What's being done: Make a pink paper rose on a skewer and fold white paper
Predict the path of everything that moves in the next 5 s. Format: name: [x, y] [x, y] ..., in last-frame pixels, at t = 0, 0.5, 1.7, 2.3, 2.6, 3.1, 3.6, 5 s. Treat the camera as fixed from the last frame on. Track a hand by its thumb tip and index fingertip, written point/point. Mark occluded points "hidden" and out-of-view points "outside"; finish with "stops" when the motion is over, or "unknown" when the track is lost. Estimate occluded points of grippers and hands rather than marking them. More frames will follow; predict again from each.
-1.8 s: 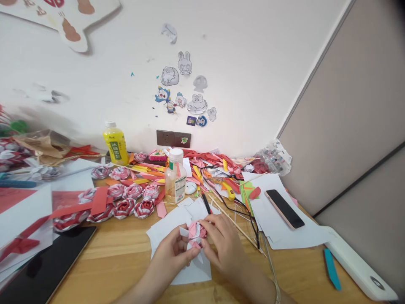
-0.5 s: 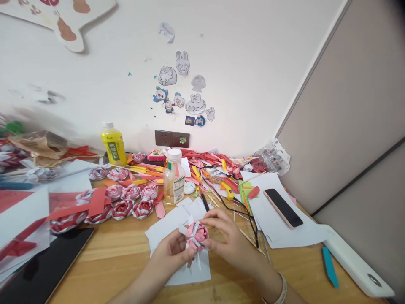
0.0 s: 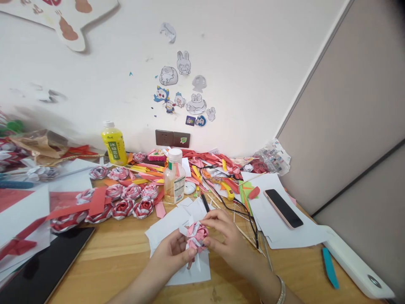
pink and white paper rose: [197, 236] [197, 236] [198, 244] [197, 236] [196, 235] [192, 234] [193, 235] [195, 237]
left hand: [199, 247]/[197, 242] [199, 248]/[199, 241] [198, 262]/[201, 243] [197, 250]/[198, 231] [197, 247]/[196, 227] [190, 244]/[190, 231] [190, 244]/[189, 231] [195, 250]/[190, 234]
right hand: [202, 242]/[197, 224] [201, 245]/[198, 224] [210, 247]/[200, 231] [207, 232]/[207, 238] [207, 231]/[207, 236] [205, 230]/[203, 233] [206, 229]/[204, 235] [210, 237]/[202, 238]

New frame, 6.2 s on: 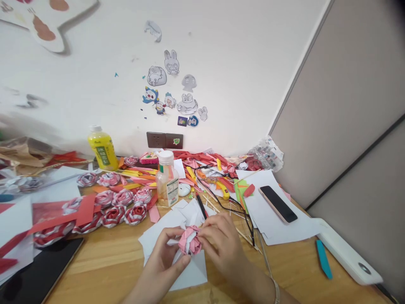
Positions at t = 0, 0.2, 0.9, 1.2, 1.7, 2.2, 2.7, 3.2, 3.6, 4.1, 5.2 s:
left hand: [190, 253]/[186, 237] [191, 251]/[187, 237] [189, 252]/[186, 237] [190, 251]/[186, 238] [190, 251]/[188, 238] [190, 252]/[187, 239] [189, 252]/[187, 238] [190, 252]/[187, 238] [192, 249]/[188, 236] [190, 246]/[186, 234] [191, 242]/[192, 237]
right hand: [202, 235]/[198, 237] [204, 235]/[198, 240] [202, 237]/[199, 239] [202, 237]/[198, 238] [203, 235]/[198, 237] [204, 240]/[197, 236] [207, 245]/[198, 238] [203, 241]/[196, 236] [204, 238]/[197, 240] [205, 234]/[198, 239] [196, 245]/[194, 249]

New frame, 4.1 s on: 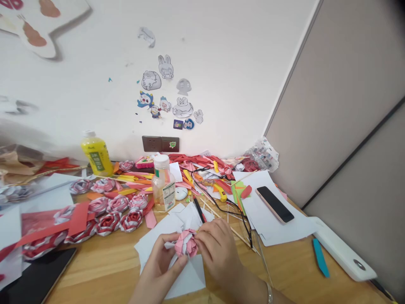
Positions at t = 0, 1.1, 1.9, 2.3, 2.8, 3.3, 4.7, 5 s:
pink and white paper rose: [187, 243] [186, 249] [187, 254] [187, 255] [185, 252] [187, 261] [187, 253] [186, 253]
left hand: [187, 252]/[183, 239] [188, 248]/[190, 242] [189, 249]/[193, 247] [191, 248]/[193, 251] [191, 247]/[191, 247] [194, 251]/[194, 259] [187, 242]/[188, 250] [183, 238]/[186, 241]
right hand: [203, 238]/[196, 244] [194, 250]/[191, 255] [191, 253]/[192, 248] [190, 250]/[192, 246] [194, 251]/[190, 257] [191, 258]/[193, 257] [191, 249]/[189, 236] [189, 248]/[185, 242]

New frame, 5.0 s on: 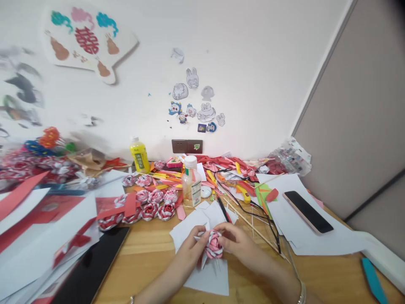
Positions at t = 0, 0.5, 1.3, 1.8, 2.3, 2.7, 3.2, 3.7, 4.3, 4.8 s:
pink and white paper rose: [213, 244] [219, 236] [220, 239] [220, 240] [219, 241] [218, 242] [216, 244] [213, 248] stops
right hand: [216, 239]/[212, 234] [223, 226]/[218, 230] [221, 228]/[217, 232] [221, 230]/[217, 233] [220, 231]/[217, 236] [219, 231]/[217, 235] [217, 232]/[215, 236] [216, 237]/[213, 238] [215, 238]/[211, 238] [213, 243]/[210, 237]

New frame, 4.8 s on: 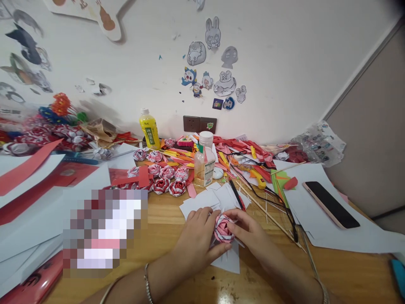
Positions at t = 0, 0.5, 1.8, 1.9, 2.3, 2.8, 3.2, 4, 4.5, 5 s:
left hand: [231, 246]/[224, 216] [228, 244]/[223, 223] [227, 247]/[219, 231] [226, 247]/[219, 231] [228, 247]/[221, 231] [227, 244]/[220, 230] stops
right hand: [228, 222]/[223, 217] [226, 222]/[221, 217] [224, 232]/[221, 222] [225, 232]/[222, 223] [227, 232]/[222, 223] [226, 229]/[220, 222] [226, 231]/[220, 221] [230, 236]/[220, 219] [232, 239]/[220, 219] [233, 240]/[220, 222]

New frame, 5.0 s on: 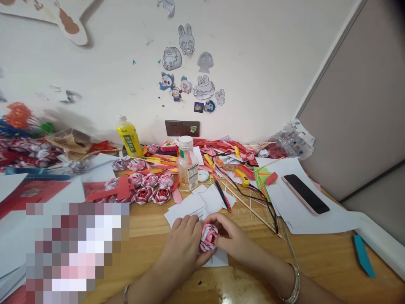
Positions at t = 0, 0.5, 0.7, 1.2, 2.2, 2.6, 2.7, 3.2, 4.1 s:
left hand: [210, 247]/[204, 234] [209, 246]/[204, 234] [210, 246]/[205, 233] [211, 247]/[205, 233] [211, 246]/[204, 233] [208, 241]/[202, 231] [207, 238]/[201, 229] stops
right hand: [218, 242]/[205, 226] [216, 242]/[204, 225] [216, 242]/[204, 225] [217, 243]/[204, 225] [213, 237]/[203, 226] [214, 231]/[213, 224] [214, 230]/[214, 229] [216, 228]/[212, 231] [213, 225]/[213, 229]

